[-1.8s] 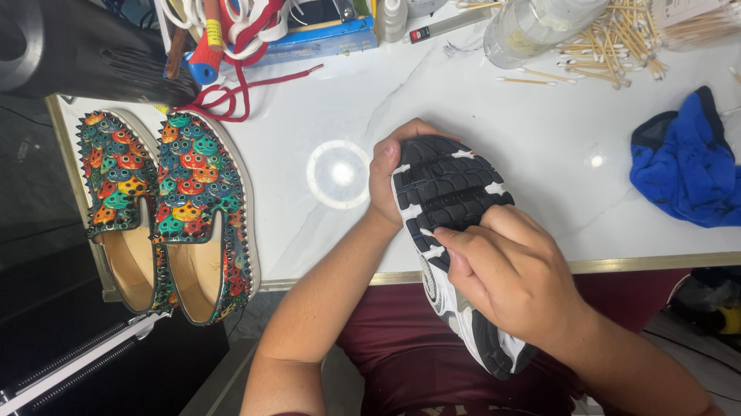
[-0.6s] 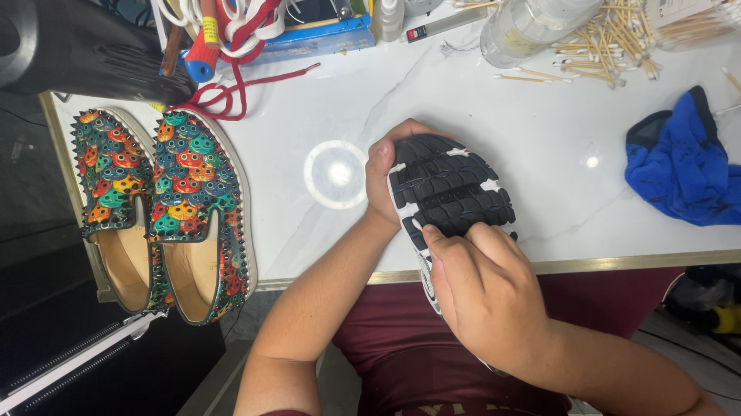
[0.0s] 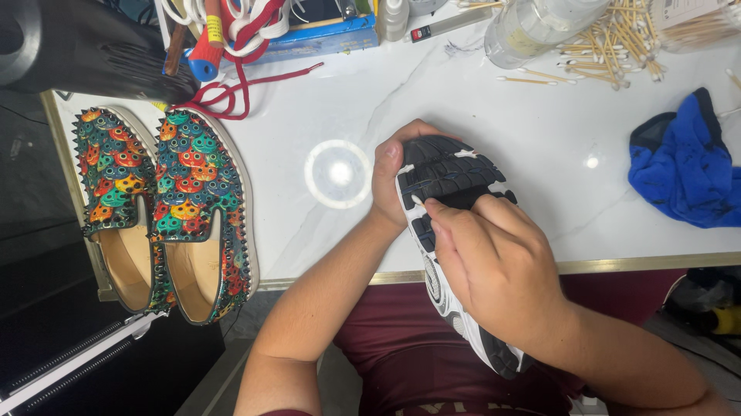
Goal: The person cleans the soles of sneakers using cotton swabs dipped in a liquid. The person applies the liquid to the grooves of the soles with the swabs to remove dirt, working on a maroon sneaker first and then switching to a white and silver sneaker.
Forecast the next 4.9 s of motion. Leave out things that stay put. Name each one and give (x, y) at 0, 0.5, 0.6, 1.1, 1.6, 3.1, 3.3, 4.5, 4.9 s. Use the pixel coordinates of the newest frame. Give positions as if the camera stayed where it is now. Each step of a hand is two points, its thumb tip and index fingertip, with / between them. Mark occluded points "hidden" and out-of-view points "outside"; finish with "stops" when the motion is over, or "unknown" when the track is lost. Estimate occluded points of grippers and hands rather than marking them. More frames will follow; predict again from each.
white and silver sneaker with black sole: (452, 231) (459, 230) (458, 224) (459, 232) (453, 256) (466, 252) (462, 255) (453, 243) (451, 243)
wooden cotton swab: (421, 205) (427, 198) (428, 208) (426, 200) (463, 230) (700, 33) (485, 203) (433, 204) (432, 219)
left hand: (389, 140)/(449, 148) (397, 143)/(453, 148) (395, 141)/(449, 148) (397, 143)/(453, 148) (394, 157)/(456, 159) (393, 143)/(449, 150) stops
right hand: (438, 229)/(434, 205) (441, 230)/(436, 201) (438, 242)/(435, 213) (440, 229)/(436, 205) (468, 239)/(464, 220) (660, 34)/(658, 29) (490, 208)/(493, 193) (443, 228)/(442, 212) (443, 244)/(443, 227)

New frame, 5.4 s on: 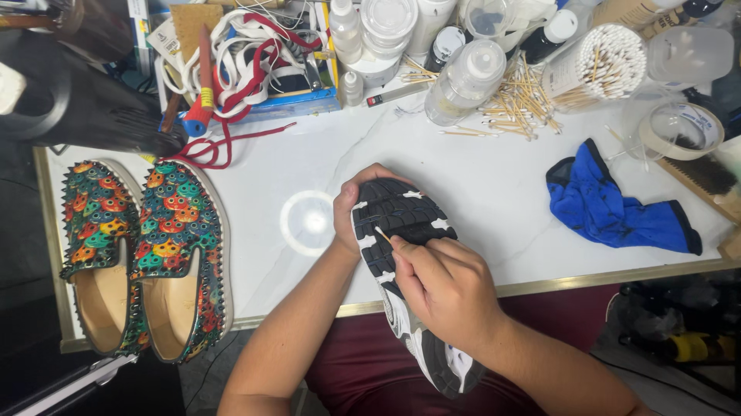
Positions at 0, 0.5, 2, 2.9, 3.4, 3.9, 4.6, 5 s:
white and silver sneaker with black sole: (408, 272) (407, 282) (443, 220) (420, 246) (421, 243) (421, 252) (429, 248) (429, 251)
wooden cotton swab: (386, 237) (488, 218) hidden (465, 211) (449, 223) (441, 230) (427, 237) (419, 242)
left hand: (350, 182)/(401, 188) (336, 193)/(405, 184) (341, 137)/(422, 96) (337, 164)/(408, 135) (338, 167)/(405, 134) (344, 164)/(417, 153) (364, 164)/(422, 142) (366, 166)/(426, 150)
right hand: (397, 253)/(394, 242) (495, 227)/(493, 219) (567, 110)/(573, 103) (484, 210)/(483, 201) (462, 225)/(469, 216) (456, 233)/(451, 220) (448, 244)/(441, 229) (438, 247)/(433, 234)

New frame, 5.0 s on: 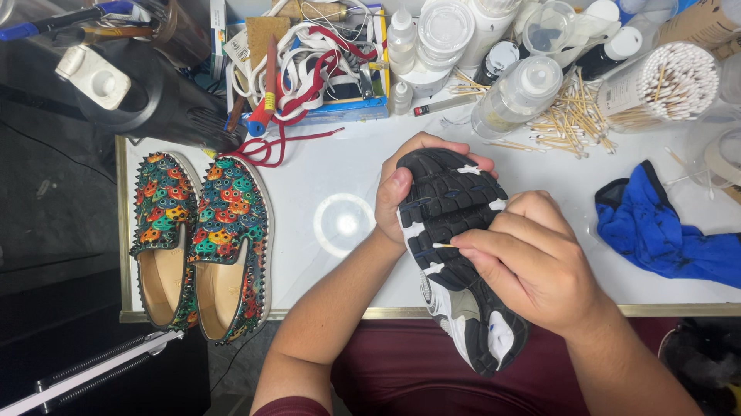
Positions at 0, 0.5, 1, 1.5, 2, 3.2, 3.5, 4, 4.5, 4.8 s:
white and silver sneaker with black sole: (456, 254) (457, 256) (459, 260) (458, 260) (448, 257) (442, 244) (442, 246) (448, 246) (449, 254) (435, 257)
wooden cotton swab: (447, 245) (447, 238) (450, 243) (449, 245) (517, 258) (435, 267) (435, 269) (442, 266) (498, 252) (536, 240)
left hand: (402, 169)/(460, 158) (405, 176)/(464, 162) (407, 173)/(464, 163) (404, 171)/(463, 163) (385, 172)/(456, 169) (383, 170)/(446, 159) (382, 172)/(447, 161) (387, 157)/(447, 152) (376, 147)/(440, 145) (358, 146)/(431, 147)
right hand: (465, 251)/(461, 238) (463, 241)/(463, 231) (465, 241)/(464, 234) (465, 247)/(463, 237) (527, 254)/(531, 245) (450, 272)/(451, 258) (453, 271)/(450, 259) (459, 266)/(458, 259) (506, 249)/(519, 238) (542, 236)/(550, 230)

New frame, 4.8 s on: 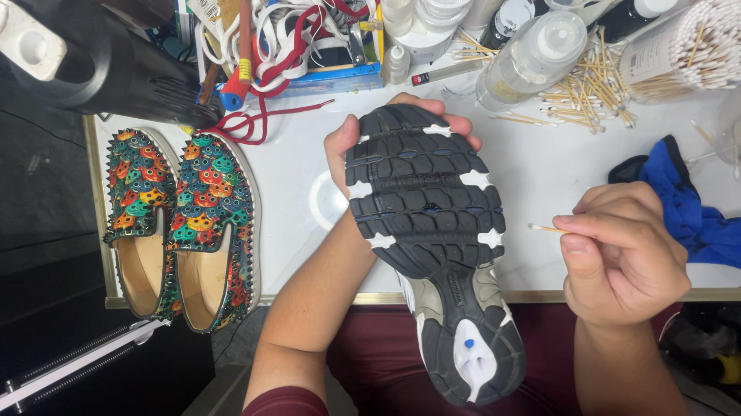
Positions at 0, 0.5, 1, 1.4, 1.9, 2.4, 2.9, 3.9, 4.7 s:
white and silver sneaker with black sole: (433, 245) (420, 243) (426, 236) (426, 222) (425, 223) (423, 225) (431, 231) (499, 198) (495, 198)
wooden cotton swab: (549, 229) (539, 235) (524, 256) (558, 259) (518, 287) (498, 288) (549, 242) (597, 228) (582, 221)
left hand: (348, 117)/(432, 119) (329, 122)/(421, 125) (332, 127)/(425, 125) (326, 156)/(411, 127) (322, 158)/(410, 130) (319, 159)/(408, 132) (332, 162)/(421, 147) (464, 240)/(457, 187) (467, 247)/(464, 203)
right hand: (557, 225)/(566, 217) (550, 230)/(559, 220) (547, 248)/(545, 241) (522, 265)/(558, 249) (481, 237)/(538, 266) (479, 242)/(515, 262) (485, 268)/(530, 231) (510, 228)/(564, 227) (511, 231)/(551, 229)

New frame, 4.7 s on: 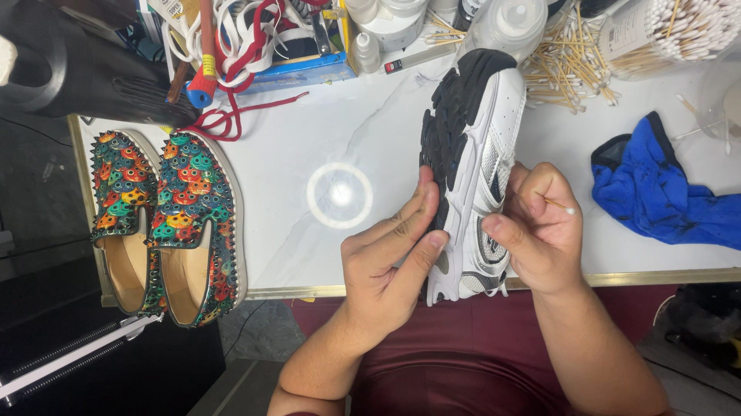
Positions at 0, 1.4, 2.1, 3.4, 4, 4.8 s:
white and silver sneaker with black sole: (470, 185) (444, 188) (439, 197) (416, 187) (411, 182) (409, 204)
wooden cotton swab: (562, 207) (529, 159) (513, 164) (506, 242) (531, 188) (526, 165)
left hand: (440, 236)/(434, 190) (416, 138)/(366, 77) (433, 116)/(385, 46) (426, 112)/(354, 63) (372, 133)/(392, 48) (336, 145)/(423, 65)
right hand: (488, 219)/(531, 216) (488, 183)/(501, 178) (475, 189)/(490, 186) (467, 207)/(510, 220) (517, 197)/(520, 198) (525, 182)/(516, 182)

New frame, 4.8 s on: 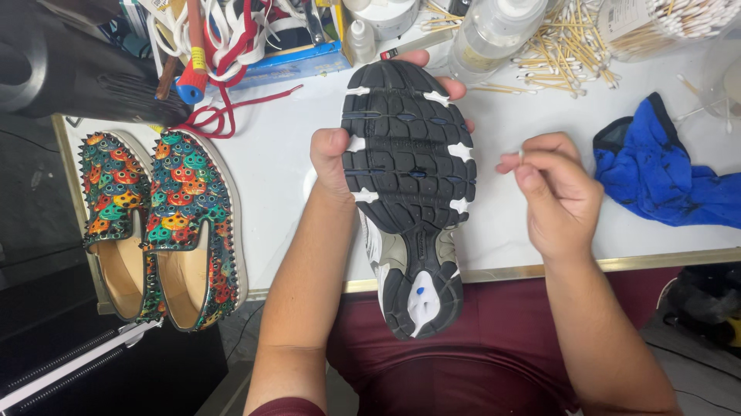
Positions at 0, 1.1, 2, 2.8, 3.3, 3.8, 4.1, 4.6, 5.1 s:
white and silver sneaker with black sole: (410, 194) (401, 200) (406, 207) (430, 231) (431, 246) (435, 252) stops
wooden cotton swab: hidden hidden (534, 64) (564, 5) (454, 195) (460, 211) (457, 214) (445, 211) (444, 213)
left hand: (335, 137)/(416, 57) (323, 151)/(411, 78) (332, 179)/(426, 95) (364, 192)/(451, 120) (390, 221)/(470, 148) (408, 239)/(481, 164) (410, 242)/(482, 165) (415, 243)/(476, 166) (418, 239)/(479, 166)
right hand: (521, 170)/(512, 171) (507, 103)/(501, 91) (540, 77)/(547, 66) (582, 29)/(583, 22) (451, 192)/(474, 191) (467, 209)/(485, 204) (471, 230)/(479, 212) (461, 221)/(456, 203) (451, 218)/(458, 206)

